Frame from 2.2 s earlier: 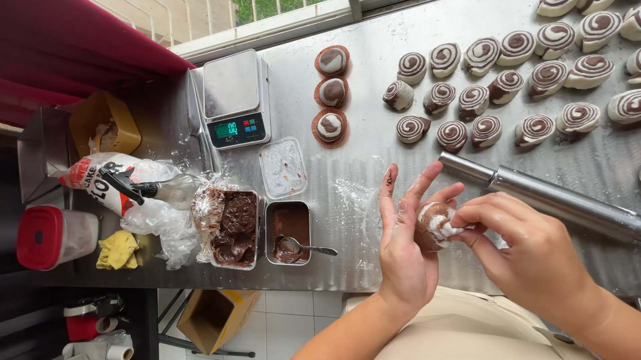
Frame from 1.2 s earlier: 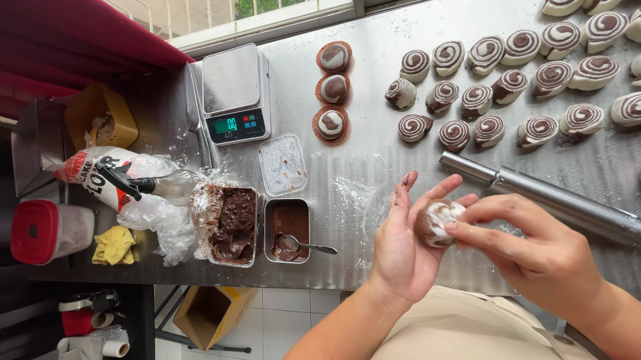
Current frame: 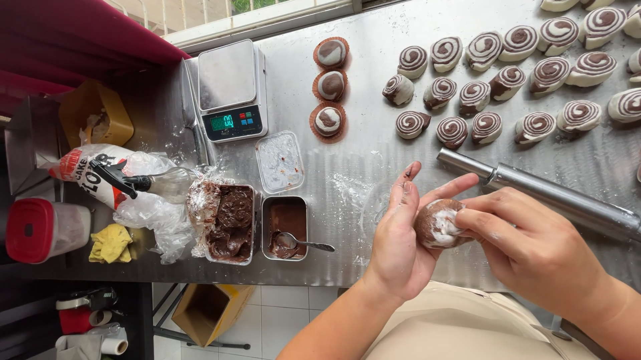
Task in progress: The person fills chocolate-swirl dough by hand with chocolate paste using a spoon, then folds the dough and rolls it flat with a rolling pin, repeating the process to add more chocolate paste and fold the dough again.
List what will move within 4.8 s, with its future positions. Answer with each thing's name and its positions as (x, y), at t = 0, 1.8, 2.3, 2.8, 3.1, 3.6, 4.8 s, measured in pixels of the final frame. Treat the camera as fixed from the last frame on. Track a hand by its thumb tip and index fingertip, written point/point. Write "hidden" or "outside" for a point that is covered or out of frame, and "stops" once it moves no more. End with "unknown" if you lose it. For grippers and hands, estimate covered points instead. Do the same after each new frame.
marbled chocolate dough ball: (441, 224) (429, 206) (432, 208) (437, 208) (440, 210) (445, 216) (446, 215)
left hand: (402, 181)/(421, 160) (381, 165)/(411, 152) (387, 166)/(413, 147) (384, 168)/(406, 144) (398, 171)/(402, 142) (407, 173)/(420, 148) (407, 178)/(424, 160)

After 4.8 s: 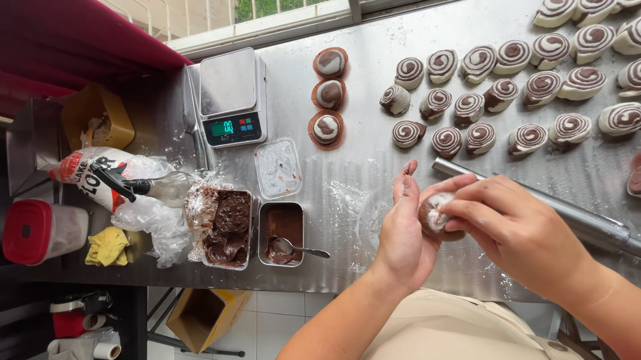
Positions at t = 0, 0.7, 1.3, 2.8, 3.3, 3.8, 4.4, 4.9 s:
marbled chocolate dough ball: (440, 215) (434, 208) (445, 222) (412, 196) (412, 204) (417, 205) (441, 213) (442, 214)
left hand: (402, 178)/(419, 161) (410, 185)/(399, 158) (451, 257)/(443, 180) (425, 209)/(411, 164) (402, 190)/(400, 169) (411, 192)/(407, 167) (407, 186)/(432, 179) (400, 187)/(427, 179)
right hand: (456, 229)/(448, 210) (464, 217)/(452, 199) (473, 207)/(439, 214) unknown

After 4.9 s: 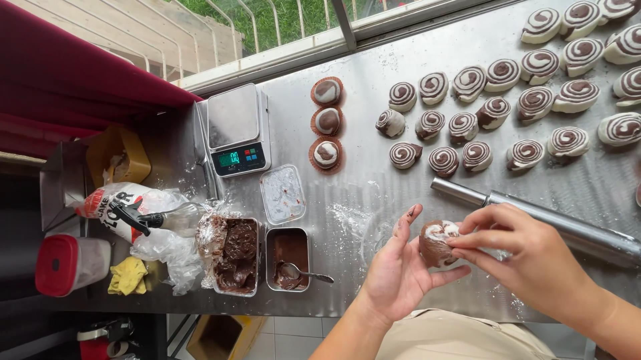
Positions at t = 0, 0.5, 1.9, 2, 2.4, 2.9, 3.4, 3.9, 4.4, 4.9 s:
marbled chocolate dough ball: (440, 243) (441, 247) (390, 237) (402, 237) (404, 232) (409, 241) (414, 242) (411, 242) (412, 239) (416, 240)
brown paper cupcake liner: hidden hidden (594, 172) (492, 207) (425, 238) (424, 238) (419, 241) (411, 242) (413, 240) (417, 241)
left hand: (397, 217)/(424, 207) (407, 222)/(430, 211) (369, 227)/(370, 208) (375, 225)/(381, 205) (388, 226)/(383, 206) (418, 250)/(398, 216) (431, 258)/(405, 220) (405, 257)/(388, 222) (415, 251)/(390, 214) (408, 247)/(385, 216)
right hand: (465, 259)/(456, 237) (475, 259)/(456, 239) (603, 177)/(591, 165) (506, 213)/(494, 199) (421, 250)/(424, 236) (422, 256)/(416, 229) (423, 263)/(416, 229) (429, 256)/(418, 225) (430, 248)/(417, 229) (430, 253)/(416, 239)

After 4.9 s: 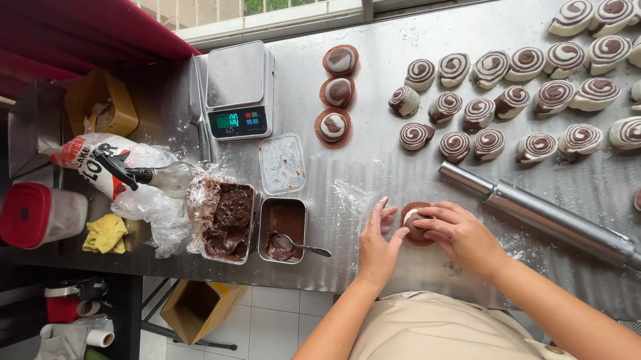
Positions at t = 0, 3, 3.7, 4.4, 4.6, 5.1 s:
marbled chocolate dough ball: (418, 223) (369, 48) stops
brown paper cupcake liner: (418, 224) (369, 49) stops
chocolate-swirl dough slice: (571, 17) (538, 23) (431, 244) (417, 240) (417, 244) (409, 236)
left hand: (407, 230)/(386, 197) (364, 259)/(360, 251) (420, 245)/(405, 213) (426, 290)/(418, 244) (423, 290)/(415, 246) (424, 274)/(403, 227)
right hand: (429, 237)/(417, 222) (523, 49)/(545, 14) (443, 257)/(431, 231) (431, 286)/(424, 244) (434, 284)/(423, 245) (415, 278)/(415, 228)

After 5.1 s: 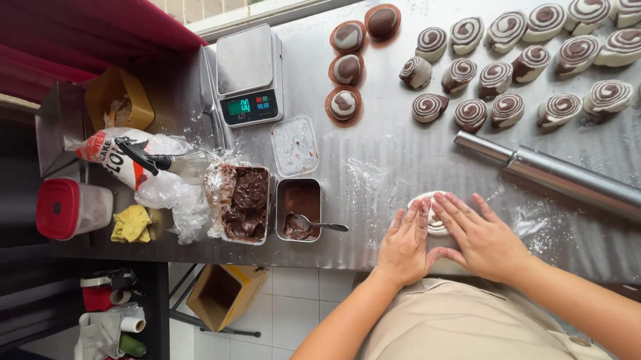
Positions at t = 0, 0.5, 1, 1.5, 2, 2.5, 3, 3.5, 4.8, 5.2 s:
left hand: (447, 252)/(424, 204) (446, 271)/(431, 223) (443, 277)/(434, 235) (441, 262)/(436, 223) (445, 257)/(433, 215) (438, 270)/(435, 235) (439, 271)/(439, 237) (444, 257)/(438, 222) (440, 268)/(433, 232) (430, 270)/(425, 234)
right hand: (438, 255)/(437, 204) (448, 278)/(441, 225) (460, 277)/(446, 237) (457, 258)/(443, 219) (455, 258)/(446, 214) (466, 270)/(451, 236) (464, 269)/(448, 239) (458, 260)/(448, 219) (465, 268)/(452, 229) (464, 261)/(449, 233)

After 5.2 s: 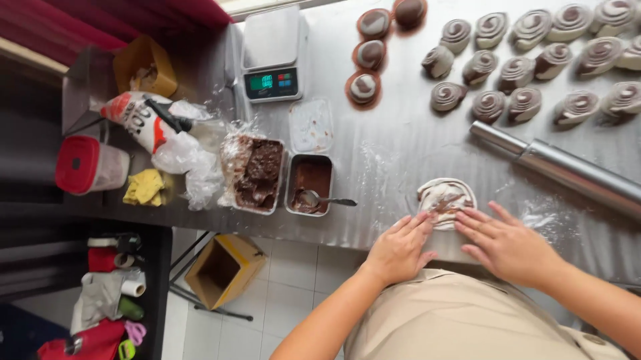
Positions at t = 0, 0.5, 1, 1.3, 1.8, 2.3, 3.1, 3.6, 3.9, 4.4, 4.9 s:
chocolate-swirl dough slice: (446, 202) (464, 196) (464, 196) (464, 196) (464, 196) (461, 199) (455, 204) (457, 208) (457, 205) (448, 203) (448, 203)
long metal spoon: (327, 200) (318, 204) (227, 182) (232, 191) (241, 187) (343, 174) (494, 220) (524, 218) (518, 212) (534, 210) (444, 180)
left hand: (434, 257)/(432, 221) (307, 234)/(273, 221) (265, 212)/(222, 195) (264, 209)/(224, 189) (260, 209)/(221, 190) (308, 234)/(276, 194) (452, 262)/(465, 213) (447, 255)/(461, 209) (445, 253)/(459, 217) (431, 236)/(445, 207) (317, 198)/(355, 183)
right hand: (469, 252)/(456, 223) (355, 214)/(350, 199) (286, 189)/(281, 185) (279, 195)/(275, 192) (290, 183)/(291, 183) (410, 168)/(402, 175) (559, 234)/(539, 243) (592, 233)/(574, 243) (580, 224)/(568, 235) (630, 239)/(598, 236) (537, 194)/(512, 196)

